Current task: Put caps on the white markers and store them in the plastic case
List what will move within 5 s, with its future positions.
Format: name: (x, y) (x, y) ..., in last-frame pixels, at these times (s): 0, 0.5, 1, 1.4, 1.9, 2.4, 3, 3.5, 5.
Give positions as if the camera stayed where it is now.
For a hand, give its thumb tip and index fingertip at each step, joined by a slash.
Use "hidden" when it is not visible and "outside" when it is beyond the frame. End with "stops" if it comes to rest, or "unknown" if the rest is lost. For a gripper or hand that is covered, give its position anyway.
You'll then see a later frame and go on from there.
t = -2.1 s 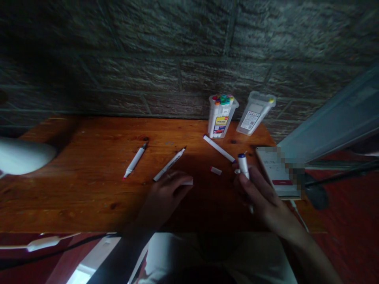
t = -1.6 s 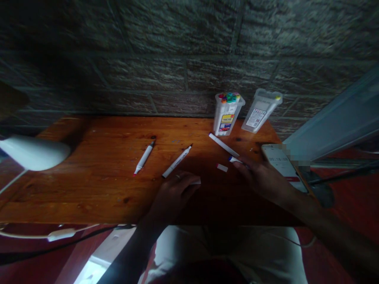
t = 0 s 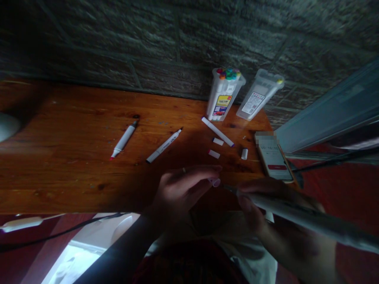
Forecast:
white marker with dark purple tip: (299, 216) (307, 189) (306, 203) (312, 194) (321, 210) (329, 196) (279, 185) (230, 166) (237, 170)
white marker with gray tip: (165, 145) (165, 145) (165, 145) (165, 145) (165, 145) (165, 145) (165, 145) (165, 145) (329, 200)
white cap with dark pink end: (215, 181) (211, 174) (220, 184) (217, 179) (226, 187) (225, 183) (205, 174) (187, 165) (210, 186)
left hand: (213, 181)/(220, 180) (208, 175)/(216, 171) (218, 183)/(229, 182) (221, 180)/(224, 176) (226, 185)/(235, 186) (230, 183)/(233, 181) (206, 175)/(208, 173) (190, 170)/(187, 160) (206, 192)/(215, 184)
right hand: (240, 202)/(238, 193) (252, 195)/(251, 197) (251, 200)/(250, 189) (261, 200)/(255, 205) (254, 202)/(252, 190) (270, 201)/(263, 204) (245, 200)/(245, 203) (229, 174)/(238, 179) (251, 195)/(256, 188)

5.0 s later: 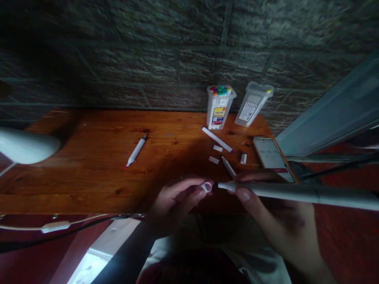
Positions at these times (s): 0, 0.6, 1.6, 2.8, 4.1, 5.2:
white marker with gray tip: (302, 193) (295, 204) (293, 178) (284, 175) (235, 175) hidden
white cap with dark pink end: (206, 187) (205, 195) (208, 196) (210, 187) (182, 166) (182, 167)
white cap with black end: hidden hidden hidden hidden (237, 147) (163, 206)
left hand: (203, 192)/(211, 186) (202, 196)/(211, 193) (202, 190)/(212, 201) (206, 185)/(214, 192) (186, 172)/(184, 158) (170, 205)/(171, 207)
right hand: (236, 192)/(238, 185) (242, 187)/(241, 179) (245, 178)/(245, 172) (251, 171)/(251, 167) (227, 177)/(230, 190) unknown

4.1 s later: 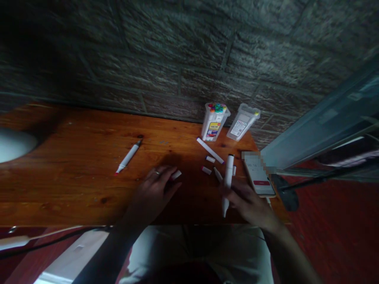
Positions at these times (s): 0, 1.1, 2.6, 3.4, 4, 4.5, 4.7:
white marker with gray tip: (227, 186) hidden (212, 200) (212, 200) (212, 200) (209, 198) (221, 189)
white marker with blue tip: (210, 151) (210, 151) hidden hidden (223, 175) (220, 174) (220, 174)
white cap with black end: (230, 161) (156, 217) (164, 164) stops
white cap with gray end: hidden hidden hidden hidden (169, 204) (174, 206) (183, 212)
left hand: (180, 182)/(179, 167) (165, 215)/(163, 217) outside/(184, 283) unknown

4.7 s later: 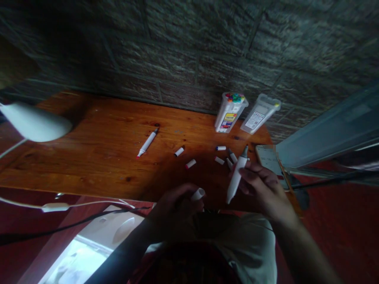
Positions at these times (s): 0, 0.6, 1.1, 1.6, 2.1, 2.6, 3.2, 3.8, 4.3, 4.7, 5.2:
white marker with gray tip: (237, 176) (238, 186) (250, 202) (245, 189) (246, 200) (235, 204) (219, 216) (219, 181) stops
white cap with purple end: (247, 162) (247, 162) (247, 162) (247, 162) (247, 162) (247, 162) (247, 162) (247, 162) (247, 162) (255, 166) (258, 174)
white cap with gray end: (198, 194) (213, 197) (223, 206) (224, 198) hidden hidden hidden hidden (230, 198) stops
white cap with gray end: hidden hidden hidden hidden (202, 194) (210, 201) (208, 181) (207, 165) stops
left hand: (203, 200)/(202, 199) (216, 203)/(216, 194) (215, 208)/(221, 196) (223, 206)/(224, 192) (212, 202)/(214, 191) (213, 204)/(220, 197) (209, 218)/(206, 219) (205, 190)/(211, 179) (197, 172)/(198, 166) (212, 177)/(213, 175) (221, 189)/(222, 190)
right hand: (239, 170)/(235, 170) (243, 186)/(242, 180) (251, 183)/(240, 200) (252, 164)/(242, 186) (246, 214)/(227, 190) (247, 219)/(232, 203) (225, 228)/(212, 224) (234, 183)/(230, 172) (249, 160)/(251, 158) (253, 166)/(253, 163) (245, 175)/(243, 174)

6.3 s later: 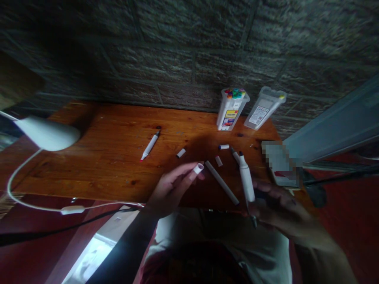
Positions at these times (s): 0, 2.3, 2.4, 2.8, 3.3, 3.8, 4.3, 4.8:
white marker with dark purple tip: (247, 184) hidden hidden (264, 175) (263, 198) (281, 189) (274, 194) (247, 184)
white cap with dark pink end: (198, 169) (200, 183) (204, 184) (208, 185) (224, 195) (225, 195) (226, 197) (208, 188)
left hand: (195, 175)/(201, 167) (196, 183)/(205, 179) (199, 184)/(206, 181) (209, 186)/(211, 182) (227, 198)/(228, 193) (228, 199)/(228, 193) (227, 198)/(228, 192) (212, 187)/(213, 183)

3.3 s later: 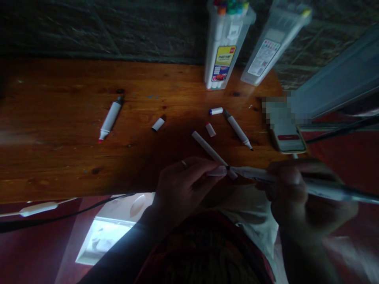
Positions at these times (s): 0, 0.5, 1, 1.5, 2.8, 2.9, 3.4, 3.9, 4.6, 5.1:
white marker with dark purple tip: (302, 185) (324, 163) (312, 176) (246, 158) outside outside hidden hidden outside outside
white cap with dark pink end: (218, 171) (220, 170) (221, 172) (199, 162) (257, 153) (257, 154) (256, 156) (253, 155) stops
white cap with purple end: hidden hidden hidden hidden (366, 151) (368, 162) outside outside outside hidden
left hand: (222, 176)/(224, 170) (224, 177)/(224, 170) (223, 176)/(224, 169) (202, 165)/(203, 160) (258, 162)/(265, 157) (254, 162)/(266, 157) (253, 163)/(262, 161) (251, 163)/(259, 161) (246, 161)/(256, 159) (247, 159)/(252, 155)
right hand: (274, 170)/(276, 175) (321, 149)/(304, 159) (280, 161)/(281, 164) (232, 150)/(249, 155) (365, 128)/(370, 125) (365, 139)/(367, 139) (339, 138)/(365, 130) outside (374, 115)/(378, 113) (371, 116)/(352, 117)

